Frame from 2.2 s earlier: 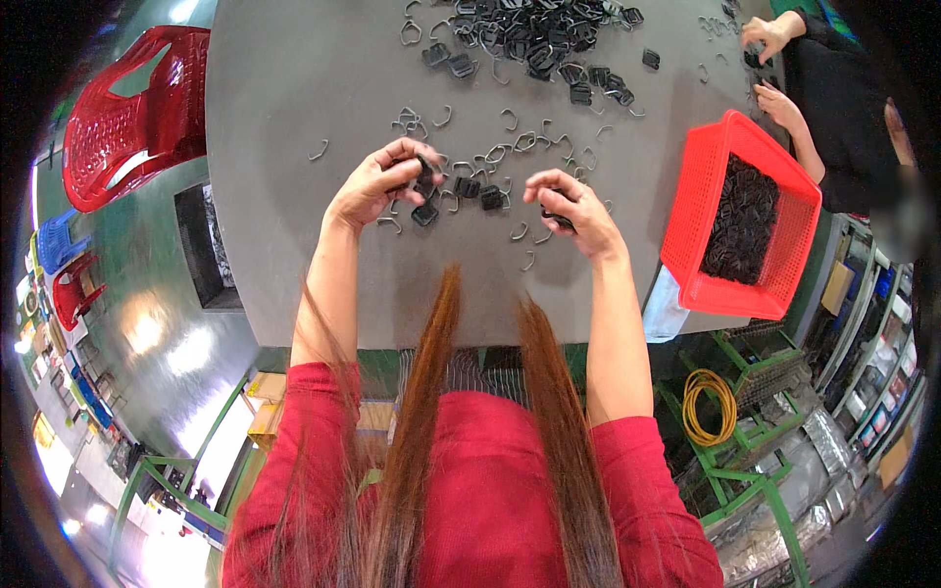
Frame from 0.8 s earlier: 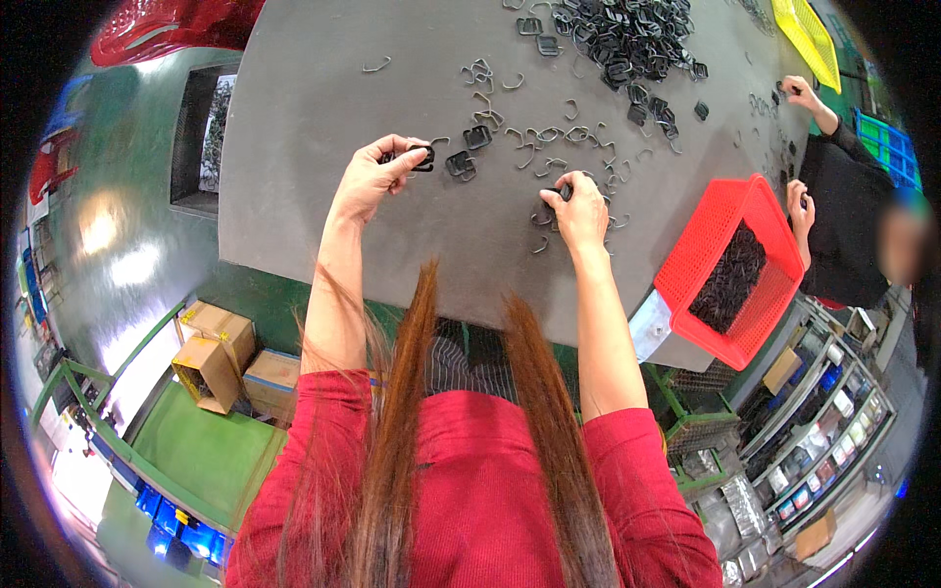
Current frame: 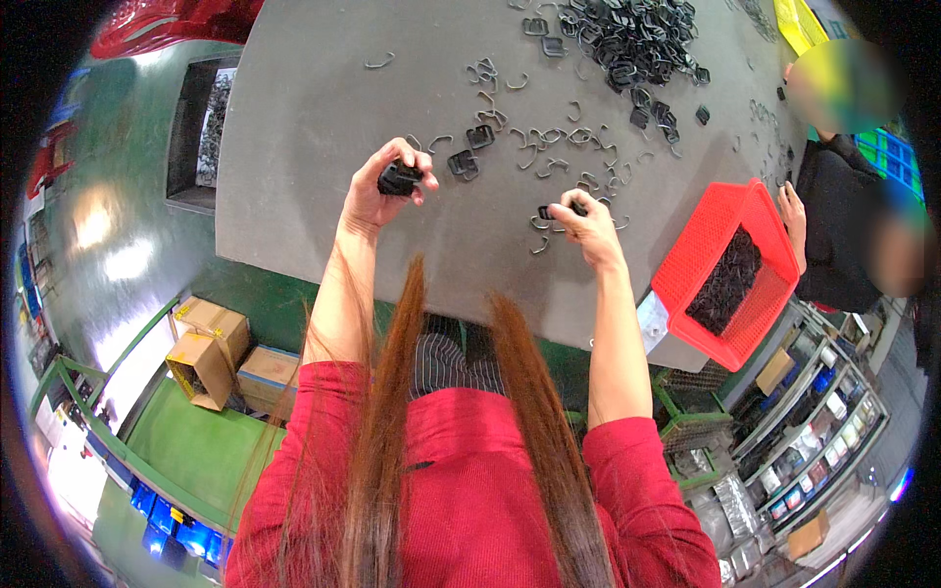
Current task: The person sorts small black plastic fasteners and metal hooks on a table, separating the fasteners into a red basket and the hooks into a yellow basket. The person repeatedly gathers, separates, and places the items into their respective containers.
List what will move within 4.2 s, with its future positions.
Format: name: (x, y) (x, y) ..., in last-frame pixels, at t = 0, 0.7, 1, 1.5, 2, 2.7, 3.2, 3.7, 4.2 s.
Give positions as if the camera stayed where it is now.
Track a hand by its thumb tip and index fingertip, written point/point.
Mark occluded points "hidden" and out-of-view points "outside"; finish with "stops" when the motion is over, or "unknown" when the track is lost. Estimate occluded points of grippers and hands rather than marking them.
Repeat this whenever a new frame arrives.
bunch of black plastic fasteners: (398, 178) (442, 140) (700, 237) hidden hidden hidden hidden hidden hidden
bunch of black plastic fasteners: (563, 210) (505, 150) hidden hidden hidden hidden hidden hidden hidden
black plastic fastener: (463, 165) (463, 165) (463, 165) (463, 165) (512, 156) (727, 327) hidden hidden hidden
bunch of metal hooks: (547, 148) (547, 148) (547, 148) (547, 148) (547, 148) (546, 145) (422, 130) (382, 106) (330, 105)
left hand: (392, 142)/(410, 161) (442, 146)/(432, 145) (703, 249)/(693, 232) (434, 240)/(406, 223) (434, 251)/(414, 239) (640, 206)/(661, 187) (409, 82)/(388, 54) (555, 178)/(571, 149) (335, 71)/(328, 44)
right hand: (551, 209)/(564, 211) (507, 159)/(520, 151) (715, 259)/(712, 265) (581, 205)/(591, 192) (500, 161)/(507, 152) (730, 312)/(723, 307) (697, 301)/(699, 299) (706, 311)/(718, 305) (666, 282)/(679, 273)

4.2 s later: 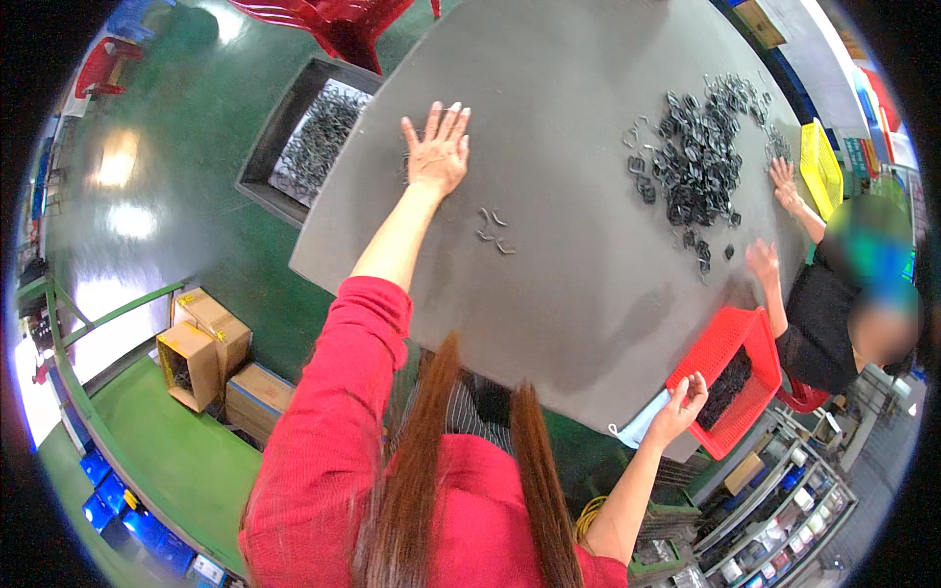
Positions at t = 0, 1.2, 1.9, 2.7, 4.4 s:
heap of black fasteners and hooks: hidden (671, 194) (663, 211) (638, 277) (661, 286)
left hand: (463, 139)/(466, 111) (480, 112)/(480, 78) (661, 212)/(660, 195) (597, 283)/(621, 274) (642, 261)/(636, 256)
right hand: (685, 381)/(695, 375) (644, 293)/(681, 292) (637, 222)/(673, 209) (665, 358)/(680, 353) (651, 310)/(653, 314)

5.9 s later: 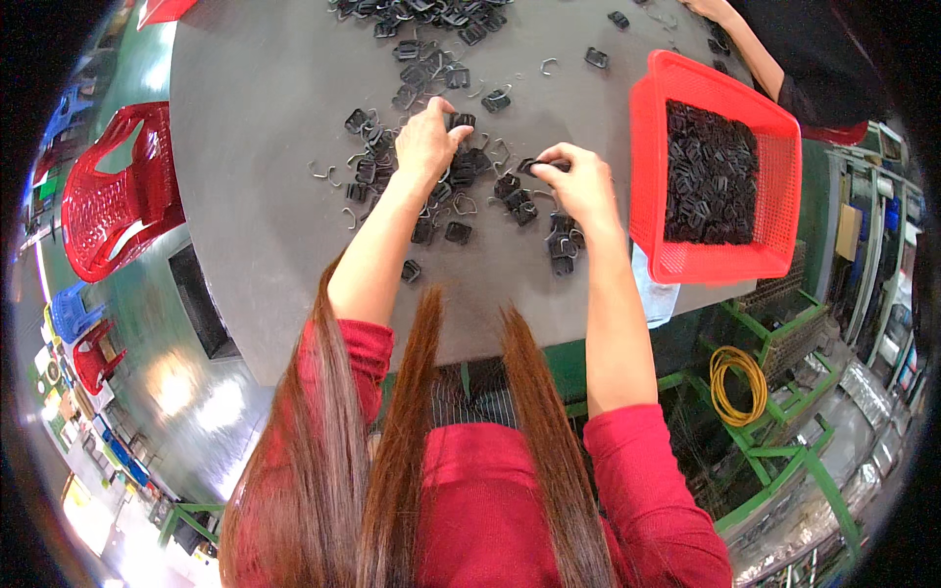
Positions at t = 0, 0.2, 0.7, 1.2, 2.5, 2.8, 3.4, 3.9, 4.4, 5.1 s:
bunch of black plastic fasteners: (544, 166) (702, 191) hidden hidden hidden hidden hidden hidden hidden hidden
bunch of black plastic fasteners: (460, 122) (556, 117) hidden hidden hidden hidden hidden hidden hidden hidden
bunch of black plastic fasteners: hidden hidden (568, 234) (600, 242) (605, 283) (552, 259) (567, 232) (532, 148) (547, 123) (580, 178)
left hand: (465, 127)/(443, 117) (578, 132)/(559, 116) (531, 208)/(529, 184) (542, 221)/(532, 197) (484, 141)/(472, 136) (509, 165)/(499, 145) (488, 111)/(475, 92) (439, 92)/(422, 99) (480, 145)/(452, 118) (447, 114)/(452, 105)
right hand: (540, 168)/(546, 160) (677, 172)/(682, 172) (569, 236)/(583, 223) (593, 243)/(597, 237) (610, 264)/(608, 260) (542, 266)/(567, 259) (578, 208)/(562, 207) (501, 140)/(508, 130) (540, 121)/(547, 128) (576, 149)/(569, 147)

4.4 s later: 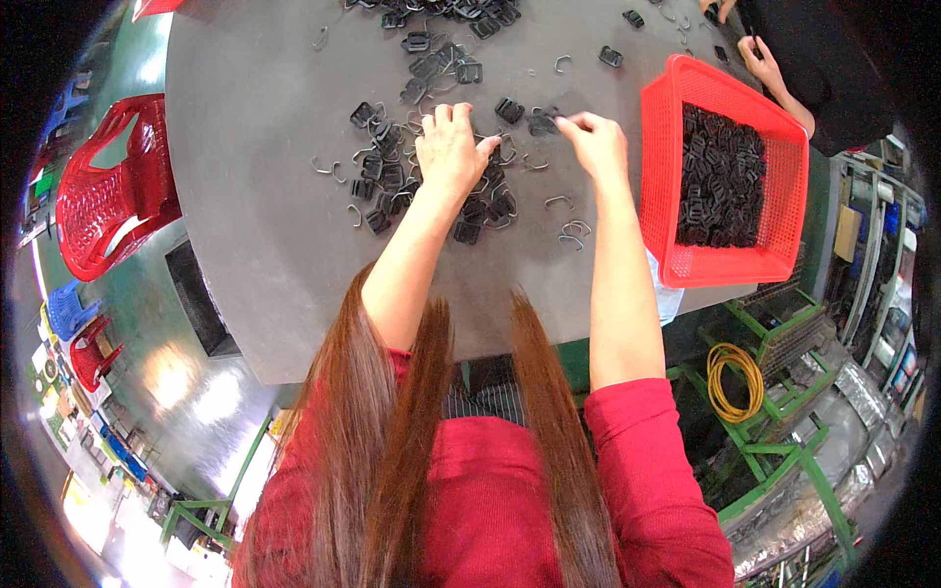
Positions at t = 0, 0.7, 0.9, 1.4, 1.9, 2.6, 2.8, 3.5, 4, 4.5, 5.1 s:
bunch of black plastic fasteners: (562, 122) (594, 180) (573, 137) (563, 147) (733, 177) hidden hidden hidden hidden hidden hidden
bunch of black plastic fasteners: hidden hidden hidden hidden hidden (354, 157) (385, 117) (411, 68) (349, 134) (370, 143) (340, 148)
bunch of black plastic fasteners: hidden hidden hidden hidden hidden (517, 168) (502, 160) (435, 103) (515, 134) (537, 139) (521, 120)
left hand: (492, 141)/(465, 112) (463, 109)/(466, 100) (470, 138)/(448, 135) (494, 136)/(476, 136) (605, 177)/(595, 145) (357, 130)/(354, 130) (392, 108)/(372, 109) (423, 68)/(403, 62) (369, 102)/(369, 109) (389, 134)/(388, 136) (348, 139)/(345, 134)
right hand: (554, 119)/(560, 126) (592, 150)/(584, 148) (565, 139)/(586, 131) (545, 159)/(556, 149) (708, 162)/(726, 151) (514, 181)/(515, 163) (513, 162)/(510, 145) (431, 105)/(445, 100) (516, 125)/(521, 124) (543, 115)/(540, 115) (506, 115)/(508, 104)

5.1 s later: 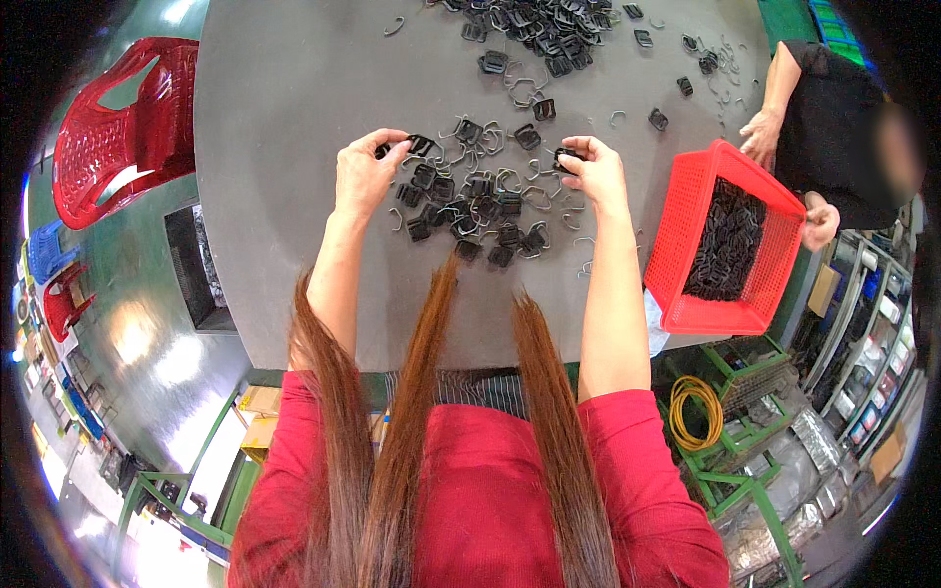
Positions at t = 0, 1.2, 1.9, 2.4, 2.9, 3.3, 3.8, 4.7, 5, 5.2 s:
bunch of black plastic fasteners: (391, 148) (360, 186) (387, 189) (369, 203) (419, 189) (341, 239) (620, 243) hidden hidden hidden
bunch of black plastic fasteners: (568, 160) (543, 162) (526, 169) (447, 191) (465, 211) (443, 228) (679, 260) hidden hidden hidden
bunch of black plastic fasteners: hidden hidden hidden hidden hidden hidden hidden (474, 187) (414, 196) (421, 193)
bunch of black plastic fasteners: hidden hidden hidden hidden hidden hidden hidden (512, 192) (514, 196) (472, 176)
left hand: (403, 143)/(398, 136) (372, 163)/(382, 150) (388, 150)/(407, 164) (387, 189)/(388, 192) (424, 200)/(403, 183) (351, 219)/(355, 224) (647, 224)/(643, 225) (468, 198)/(460, 183) (414, 199)/(406, 190) (430, 196)/(408, 179)
right hand: (556, 153)/(558, 141) (527, 142)/(527, 148) (513, 151)/(517, 161) (442, 198)/(460, 181) (436, 205)/(445, 202) (432, 233)/(439, 225) (686, 241)/(677, 239) (502, 202)/(512, 186) (494, 190)/(505, 176) (468, 186)/(485, 163)

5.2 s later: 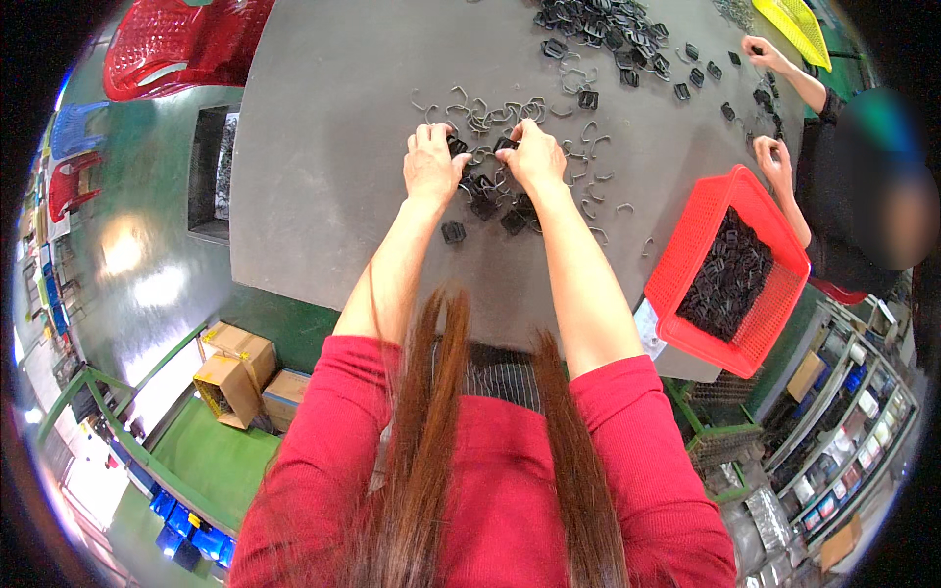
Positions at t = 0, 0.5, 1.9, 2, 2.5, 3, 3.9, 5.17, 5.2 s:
bunch of black plastic fasteners: (454, 147) (501, 217) (402, 165) (409, 178) (456, 186) (434, 176) (358, 209) hidden hidden
bunch of black plastic fasteners: (506, 147) (561, 194) (585, 222) (582, 185) (590, 233) (553, 207) (488, 194) (756, 270) (756, 270)
left hand: (462, 152)/(447, 130) (508, 220)/(491, 206) (426, 170)/(415, 171) (423, 170)/(420, 175) (475, 183)/(459, 175) (440, 181)/(436, 178) (365, 178)/(381, 182) (696, 178)/(691, 152) (663, 144)/(655, 120)
right hand: (500, 154)/(520, 139) (541, 183)/(549, 179) (581, 195)/(577, 203) (577, 180)/(586, 187) (590, 196)/(590, 195) (547, 196)/(550, 192) (467, 175)/(470, 175) (754, 252)/(769, 254) (746, 235)/(760, 234)

